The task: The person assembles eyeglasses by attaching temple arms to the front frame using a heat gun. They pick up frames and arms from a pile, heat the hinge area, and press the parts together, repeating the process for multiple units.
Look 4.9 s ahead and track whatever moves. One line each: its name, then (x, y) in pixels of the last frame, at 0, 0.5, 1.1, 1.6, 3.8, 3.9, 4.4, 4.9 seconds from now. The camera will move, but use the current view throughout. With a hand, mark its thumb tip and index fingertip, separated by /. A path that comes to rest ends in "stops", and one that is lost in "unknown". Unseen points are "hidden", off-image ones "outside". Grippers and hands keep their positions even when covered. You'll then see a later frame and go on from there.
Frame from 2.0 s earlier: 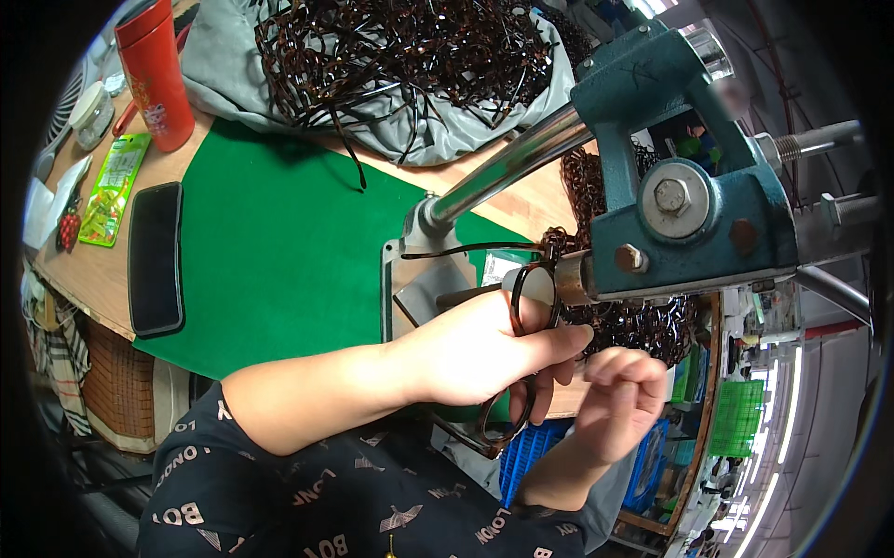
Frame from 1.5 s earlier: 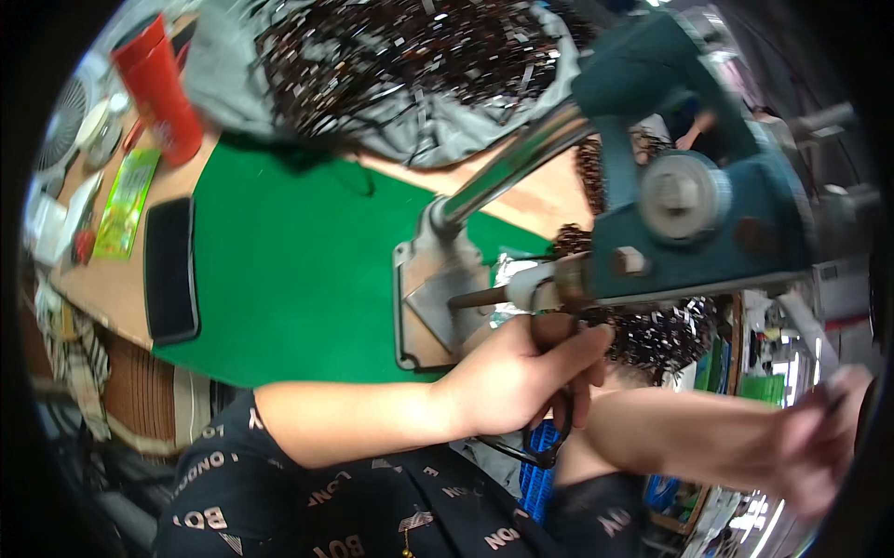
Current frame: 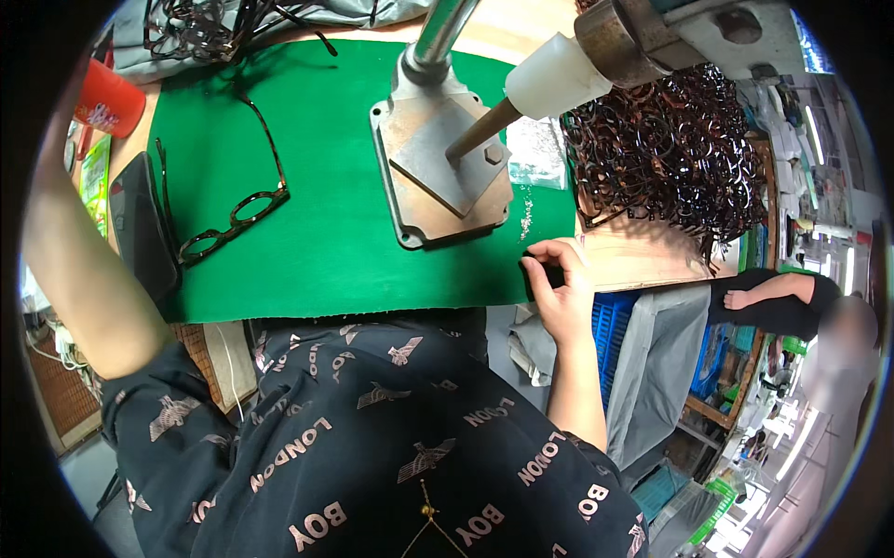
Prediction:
tortoiseshell eyeglass frame: hidden (79, 309) (406, 136) (433, 128) (490, 25) (367, 83) (264, 350) (381, 362)
right hand: (528, 260)/(536, 252) (526, 248)/(530, 245) (526, 249)/(529, 247) (465, 281)/(477, 268) unknown

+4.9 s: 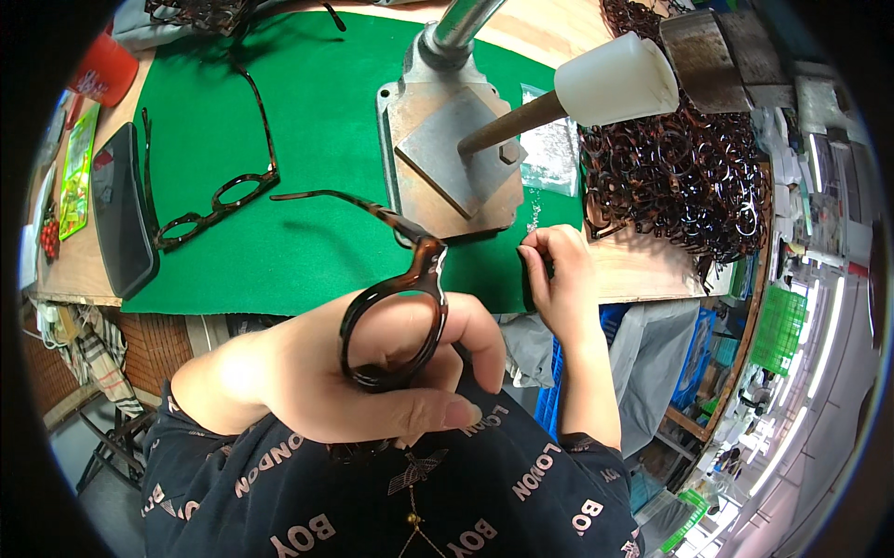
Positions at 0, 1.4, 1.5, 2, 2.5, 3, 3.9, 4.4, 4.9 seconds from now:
tortoiseshell eyeglass frame: (377, 384) (425, 375) (427, 378) (431, 371) (428, 375) (428, 375) (436, 372) (477, 302) (614, 199)
left hand: (471, 425)/(482, 388) (493, 399)/(479, 396) (489, 398)/(476, 397) (494, 397)/(484, 393) (499, 407)/(492, 399) (503, 404)/(494, 400) (509, 402)/(503, 393) (607, 306)/(585, 322) (699, 171)/(672, 263)
right hand: (525, 250)/(535, 246) (479, 286)/(491, 277) (480, 287)/(494, 275) (488, 275)/(497, 265) (500, 278)/(505, 265) (502, 271)/(513, 265) (503, 273)/(508, 253) (611, 225)/(611, 200) (795, 289)/(785, 261)

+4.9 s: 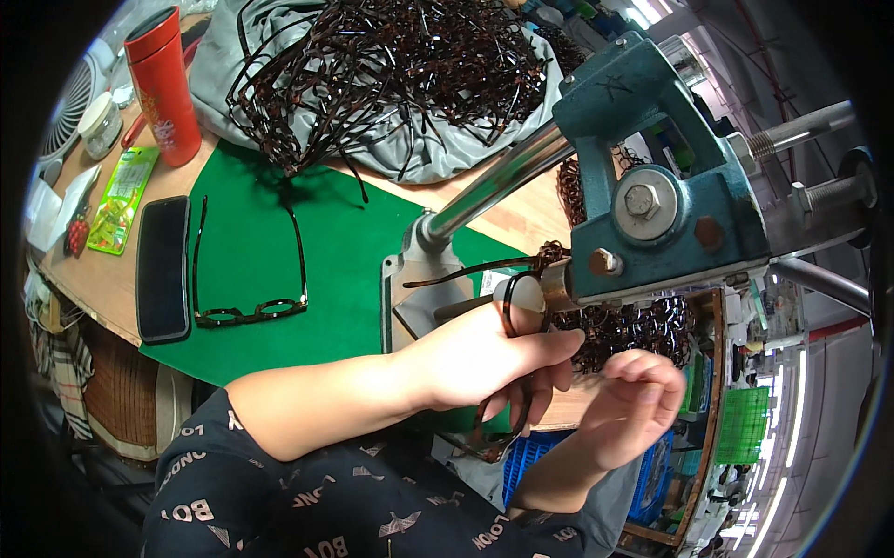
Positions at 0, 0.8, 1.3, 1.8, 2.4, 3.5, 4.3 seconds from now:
tortoiseshell eyeglass frame: (520, 354) (509, 345) (281, 304) (275, 310) stops
tortoiseshell eyeglass frame: hidden hidden hidden hidden outside (422, 364) (346, 279)
left hand: (572, 334)/(558, 385) (559, 328)/(543, 381) (301, 284)/(285, 254) (383, 49)/(403, 46) outside (403, 433)/(428, 350) (374, 393)/(296, 236)
right hand: (655, 387)/(648, 372) (799, 409)/(826, 340) (598, 372)/(619, 344) (576, 372)/(596, 346) (551, 378)/(564, 359) (442, 431)/(432, 371) (484, 394)/(487, 390)

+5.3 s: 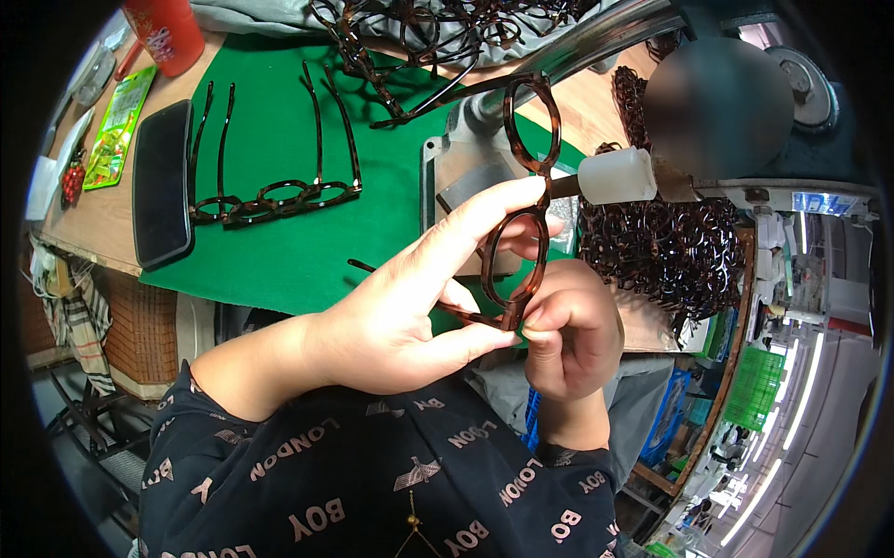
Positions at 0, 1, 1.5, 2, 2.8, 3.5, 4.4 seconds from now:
tortoiseshell eyeglass frame: (528, 199) (555, 149) (588, 84) (610, 111) (348, 378) (444, 378) (446, 381)
left hand: (501, 341)/(523, 179) (556, 304)/(549, 124) (612, 223)/(583, 70) (609, 243)/(578, 61) (391, 492)/(420, 463) (503, 399)/(500, 386) (505, 404)/(494, 405)
right hand: (527, 325)/(539, 319) (575, 287)/(581, 270) unknown

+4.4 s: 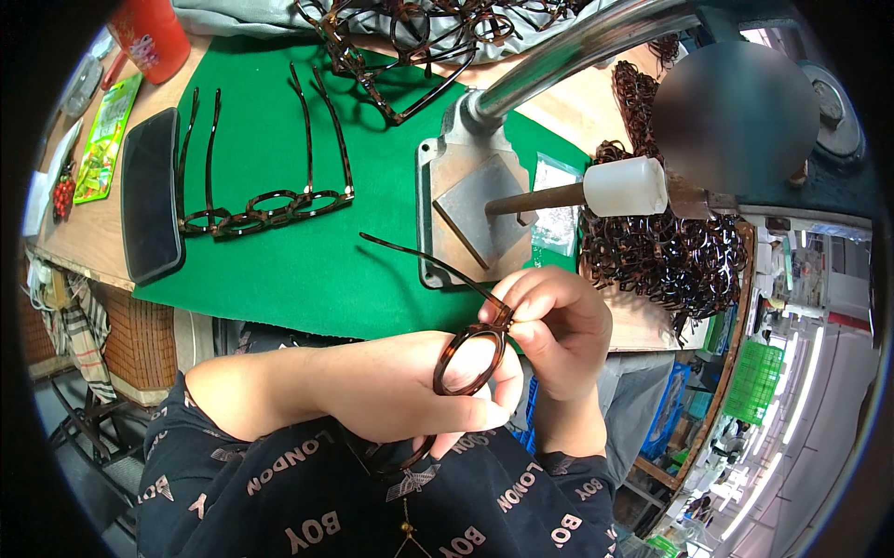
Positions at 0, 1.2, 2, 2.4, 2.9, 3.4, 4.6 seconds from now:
tortoiseshell eyeglass frame: (444, 399) (458, 369) (465, 371) (470, 369) (475, 369) (554, 305) (625, 278)
left hand: (504, 422)/(494, 421) (534, 395)/(522, 413) (536, 390)/(524, 408) (541, 387)/(528, 405) (546, 390)/(534, 410) (636, 298)/(601, 340) (686, 243)/(681, 309)
right hand: (514, 325)/(523, 311) (552, 265)/(531, 233) (532, 271)/(530, 255) (540, 267)/(534, 254) (557, 269)/(536, 256) (661, 291)/(639, 255) unknown

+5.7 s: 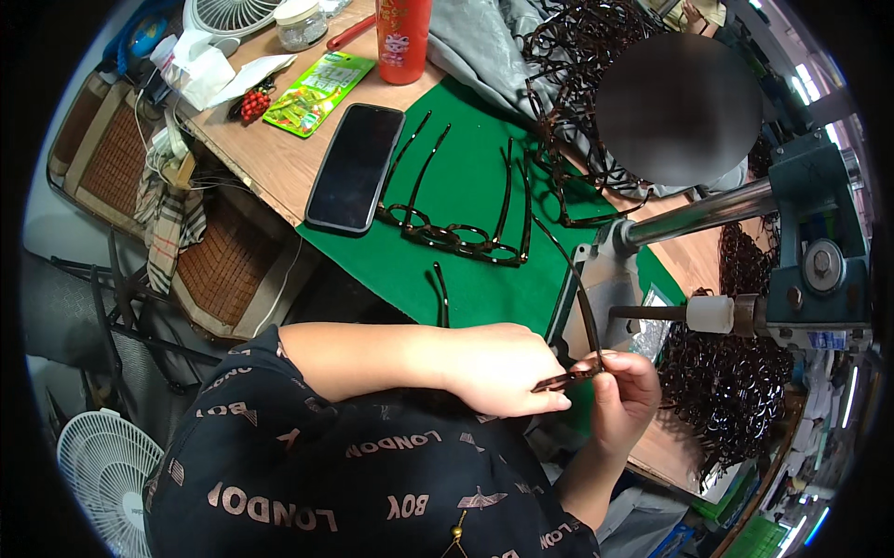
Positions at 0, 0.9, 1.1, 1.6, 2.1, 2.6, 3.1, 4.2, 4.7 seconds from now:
tortoiseshell eyeglass frame: (545, 381) hidden hidden (459, 255) stops
tortoiseshell eyeglass frame: hidden (596, 219) (600, 324) (532, 363) (575, 377) (661, 315) (662, 314) (677, 295) (718, 248)
left hand: (567, 408)/(522, 392) (639, 141)/(665, 139) (650, 282)/(660, 251) (506, 379)/(521, 350) (563, 363)/(552, 264) (590, 414)/(654, 308) (604, 402)/(665, 311) (632, 399)/(683, 309) (706, 357)/(721, 260)
right hand: (601, 375)/(607, 357) (622, 415)/(627, 408) (602, 402)/(611, 397) (608, 399)/(613, 396) (600, 401)/(606, 396) (633, 399)/(636, 398) (624, 399)/(631, 398) (652, 384)/(663, 373) unknown

